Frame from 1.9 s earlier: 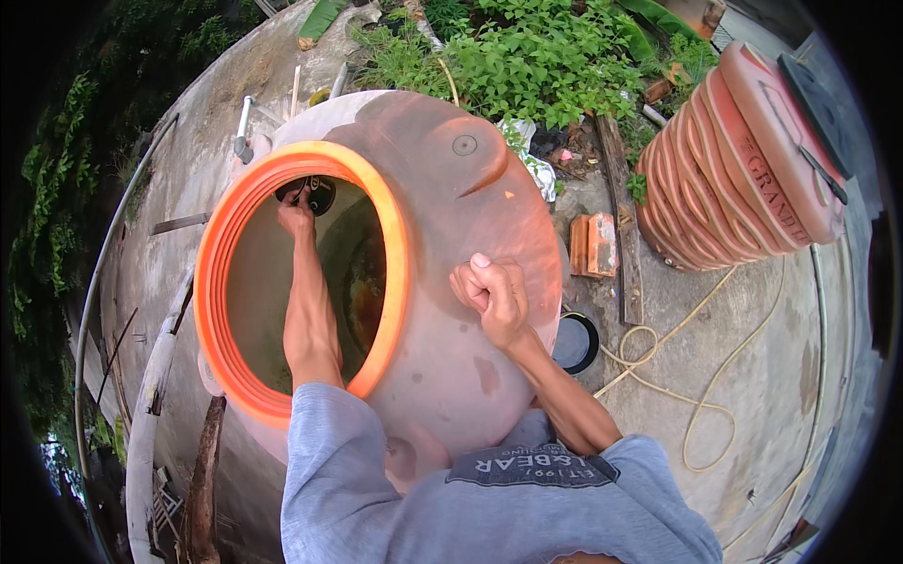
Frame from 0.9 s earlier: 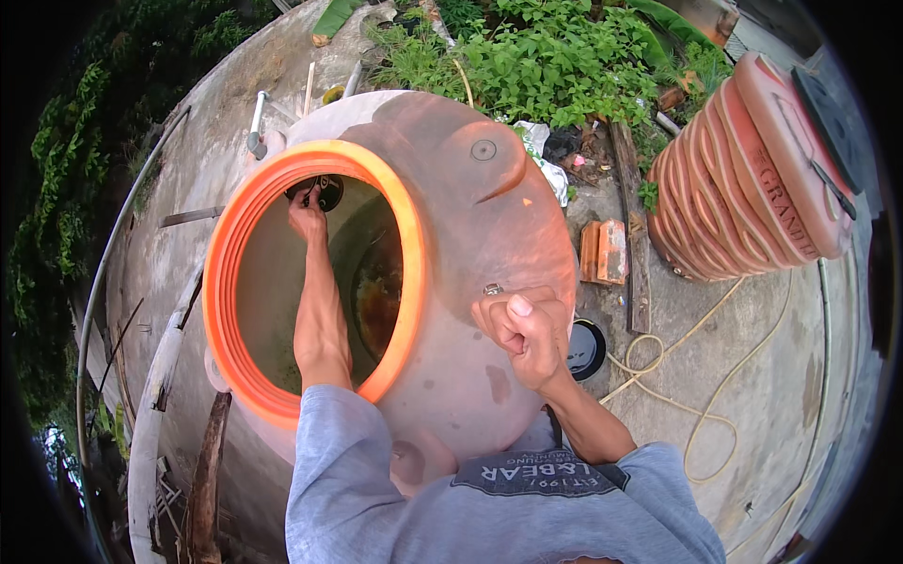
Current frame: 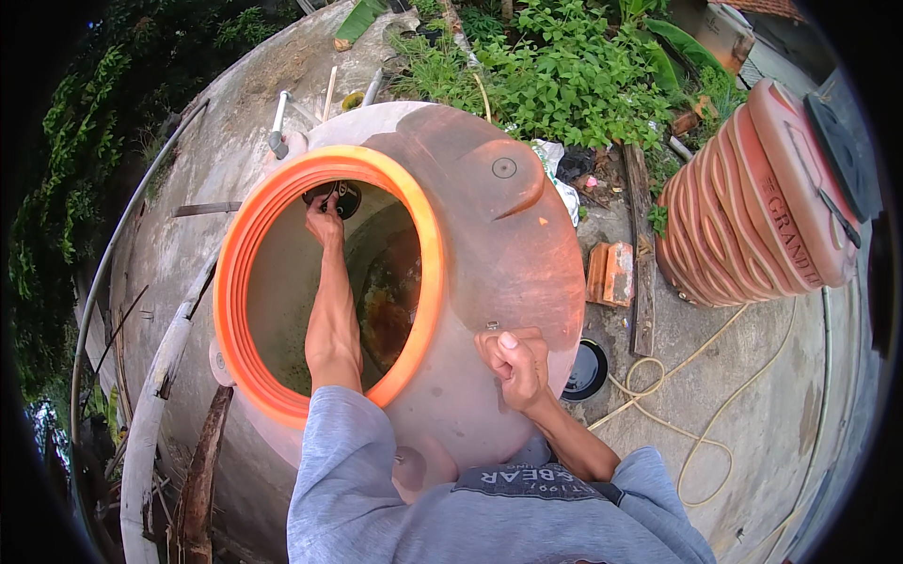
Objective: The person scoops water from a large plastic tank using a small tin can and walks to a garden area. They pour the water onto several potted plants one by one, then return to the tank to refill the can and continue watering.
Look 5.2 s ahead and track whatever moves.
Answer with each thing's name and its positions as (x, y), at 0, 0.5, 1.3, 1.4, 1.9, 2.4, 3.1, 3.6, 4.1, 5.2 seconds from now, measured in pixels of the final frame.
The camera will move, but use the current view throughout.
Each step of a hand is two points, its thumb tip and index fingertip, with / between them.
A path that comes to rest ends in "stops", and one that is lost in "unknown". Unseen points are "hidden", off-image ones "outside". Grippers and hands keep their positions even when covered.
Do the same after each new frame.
small green tin can with gold interior: (336, 200) (333, 217) (421, 284) (528, 307) (659, 392) (617, 419) (647, 411) (661, 367) (559, 310) (334, 212)
left hand: (335, 192)/(328, 195) (325, 221)/(320, 224) (394, 335)/(379, 329) (494, 359)/(481, 352) (643, 405)/(648, 387) (570, 345)/(570, 330) (565, 345)/(567, 331) (575, 349)/(572, 338) (546, 370)/(528, 355) (341, 203)/(326, 211)
right hand: (502, 333)/(513, 369) (497, 303)/(503, 339) (590, 356)/(557, 302) (629, 371)/(592, 297) (668, 414)/(673, 388) (618, 424)/(633, 423) (624, 420)/(658, 404) (663, 368)/(673, 376) (638, 370)/(611, 261) (510, 310)/(515, 348)

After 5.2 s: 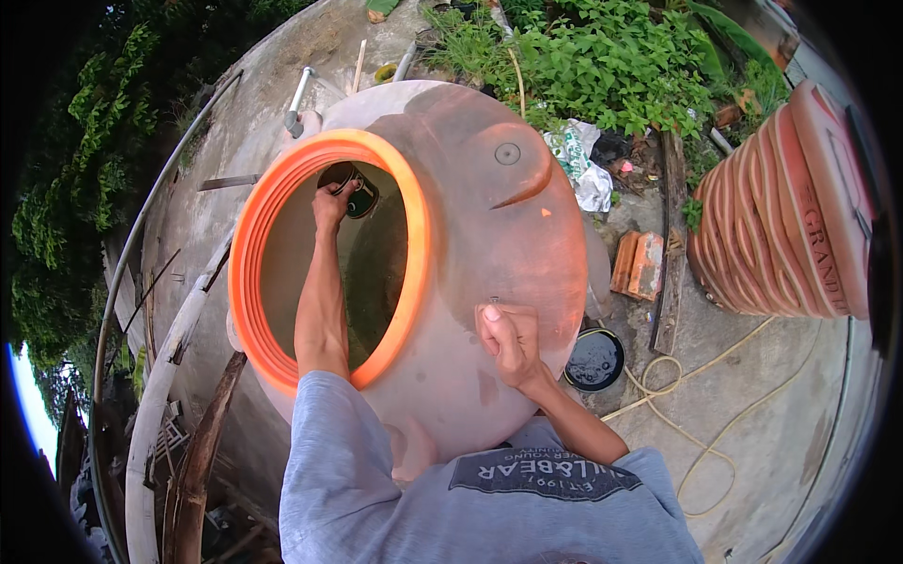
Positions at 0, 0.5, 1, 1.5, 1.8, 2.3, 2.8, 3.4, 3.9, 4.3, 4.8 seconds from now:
left hand: (356, 182)/(343, 189) (347, 175)/(334, 183) (344, 166)/(339, 166) (338, 170)/(333, 168) (346, 164)/(341, 163) (347, 162)/(341, 165) (346, 164)/(339, 164) (344, 166)/(339, 170) (352, 166)/(344, 168) (352, 167)/(342, 169) (342, 197)/(334, 198)
right hand: (491, 307)/(497, 345) (482, 305)/(491, 344) (478, 299)/(490, 344) (472, 322)/(483, 364) (475, 327)/(486, 372) (476, 336)/(490, 377) (480, 342)/(490, 381) (470, 339)/(485, 380) (478, 332)/(488, 367) (479, 322)/(493, 362) (480, 290)/(490, 330)

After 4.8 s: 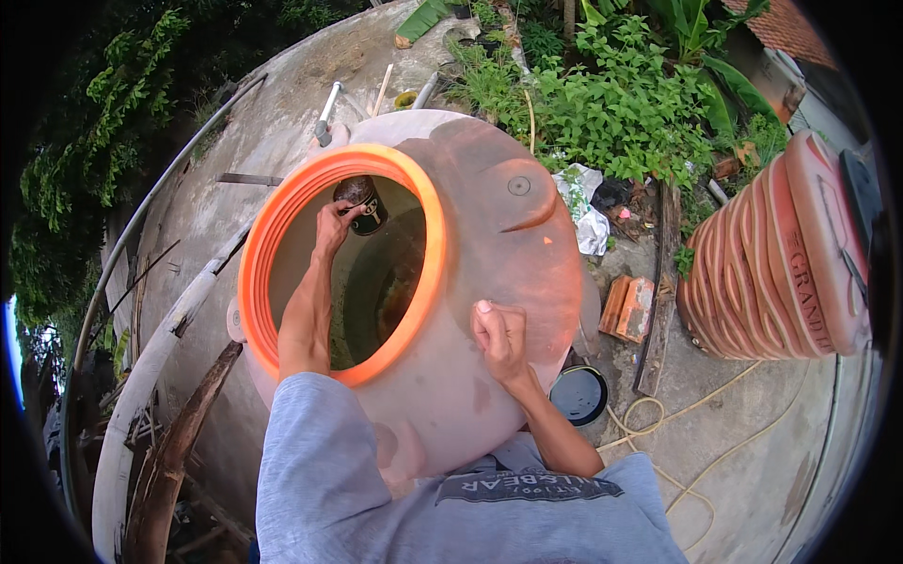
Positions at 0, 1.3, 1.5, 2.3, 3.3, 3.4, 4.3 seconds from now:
small green tin can with gold interior: (360, 204) (654, 435) (633, 448) (602, 448) (634, 366) (607, 355) (360, 233)
left hand: (362, 208)/(354, 208) (630, 467)/(638, 450) (612, 458)/(627, 444) (521, 410)/(527, 388) (558, 421)/(566, 396) (575, 426)/(588, 391) (365, 220)/(349, 234)
right hand: (488, 301)/(492, 340) (658, 460)/(666, 429) (635, 465)/(646, 452) (592, 448)/(620, 454) (645, 395)/(647, 367) (633, 396)/(633, 342) (479, 352)/(478, 382)

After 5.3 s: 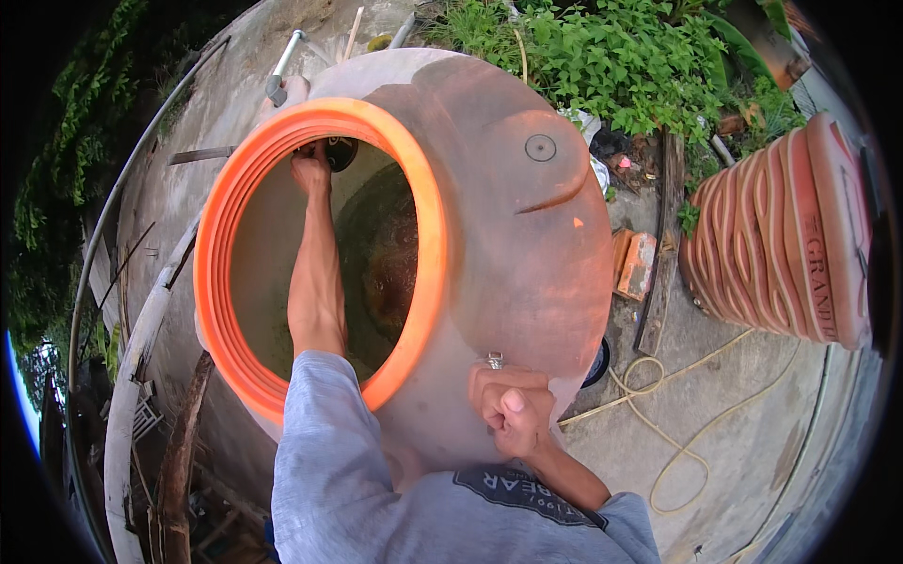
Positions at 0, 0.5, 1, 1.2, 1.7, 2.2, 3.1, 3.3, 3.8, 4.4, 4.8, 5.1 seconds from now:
small green tin can with gold interior: (332, 152) (333, 147) (327, 157) (330, 155) (334, 156) (335, 152) (334, 152) (336, 151) (335, 154) (336, 198) (303, 255) (395, 294)
left hand: (323, 137)/(316, 145) (323, 130)/(309, 133) (316, 141)/(310, 142) (324, 137)/(315, 139) (325, 140)/(319, 146) (327, 134)/(319, 138) (326, 135)/(319, 141) (327, 135)/(320, 141) (334, 138)/(329, 148) (333, 201)/(324, 211) (285, 267)/(288, 279) (373, 347)/(355, 332)
right hand: (505, 389)/(509, 418) (518, 380)/(515, 414) (523, 374)/(519, 413) (514, 373)/(514, 409) (509, 381)/(514, 414) (506, 370)/(513, 405) (506, 368)/(514, 405) (507, 385)/(515, 417) (512, 359)/(510, 393) (512, 327)/(509, 363) (506, 325)/(491, 355) (568, 387)/(540, 275)

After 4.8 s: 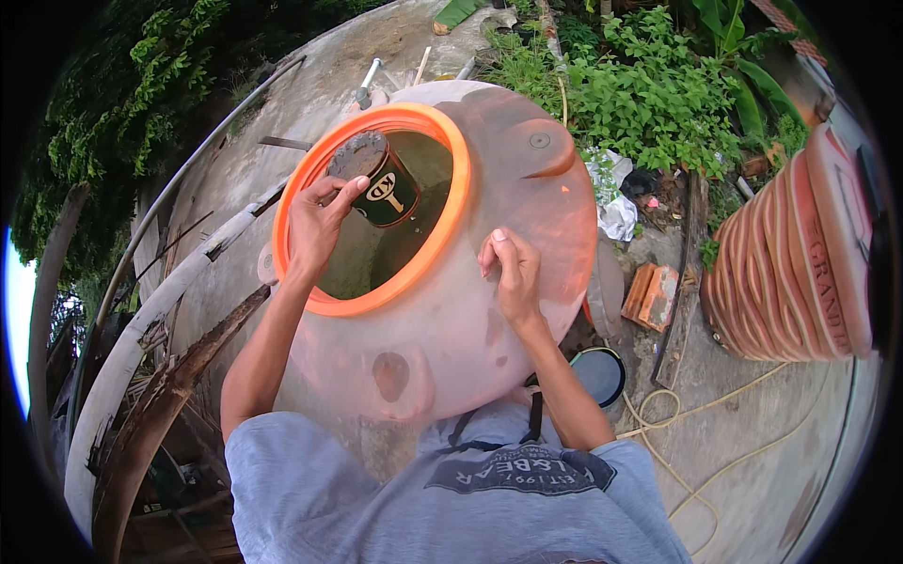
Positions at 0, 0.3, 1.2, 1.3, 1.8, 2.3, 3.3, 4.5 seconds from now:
small green tin can with gold interior: (375, 179) (430, 167) (637, 411) (629, 417) (624, 442) (650, 439) (372, 172) (396, 164)
left hand: (364, 180)/(360, 196) (412, 189)/(403, 196) (570, 344)/(571, 333) (559, 340)/(562, 331) (557, 337)/(564, 330) (558, 339)/(566, 330) (369, 240)/(352, 228) (398, 159)/(390, 160)
right hand: (501, 234)/(491, 265) (519, 215)/(519, 191) (637, 423)/(652, 420) (629, 426)/(644, 426) (615, 444)/(642, 450) (626, 444)/(659, 434) (538, 281)/(527, 246) (477, 266)/(483, 307)

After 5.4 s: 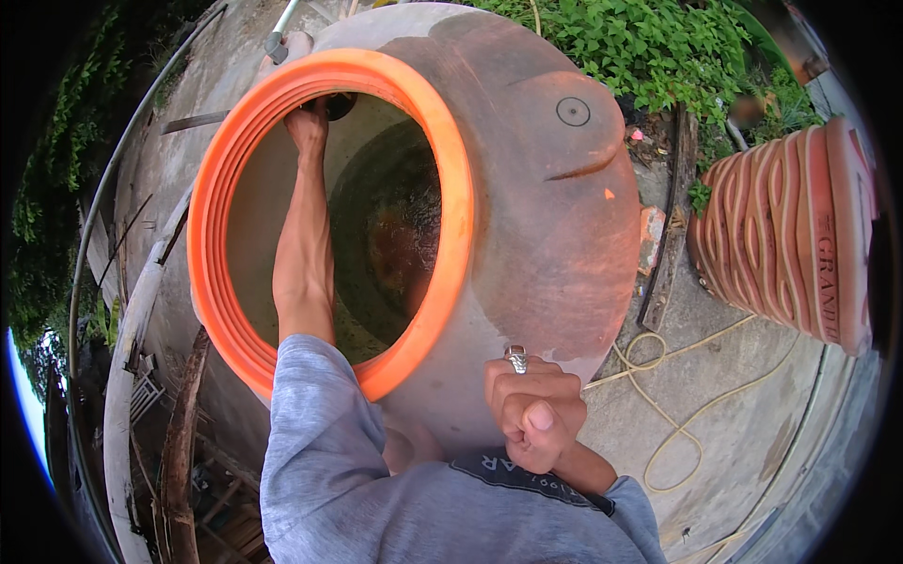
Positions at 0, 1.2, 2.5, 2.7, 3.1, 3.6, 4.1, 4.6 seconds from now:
small green tin can with gold interior: (327, 106) (328, 104) (336, 108) (338, 109) (341, 118) (339, 170) (456, 270) (667, 405)
left hand: (324, 90)/(308, 87) (323, 95)/(309, 96) (340, 99)/(331, 97) (343, 101)/(335, 99) (346, 125)/(339, 126) (331, 187)/(321, 188) (377, 360)/(365, 324) (633, 430)/(641, 425)
right hand: (522, 378)/(522, 410) (532, 373)/(530, 402) (512, 377)/(518, 405) (508, 367)/(515, 396) (505, 332)/(508, 368) (503, 304)/(497, 338) (617, 438)/(614, 347) (676, 429)/(680, 388)

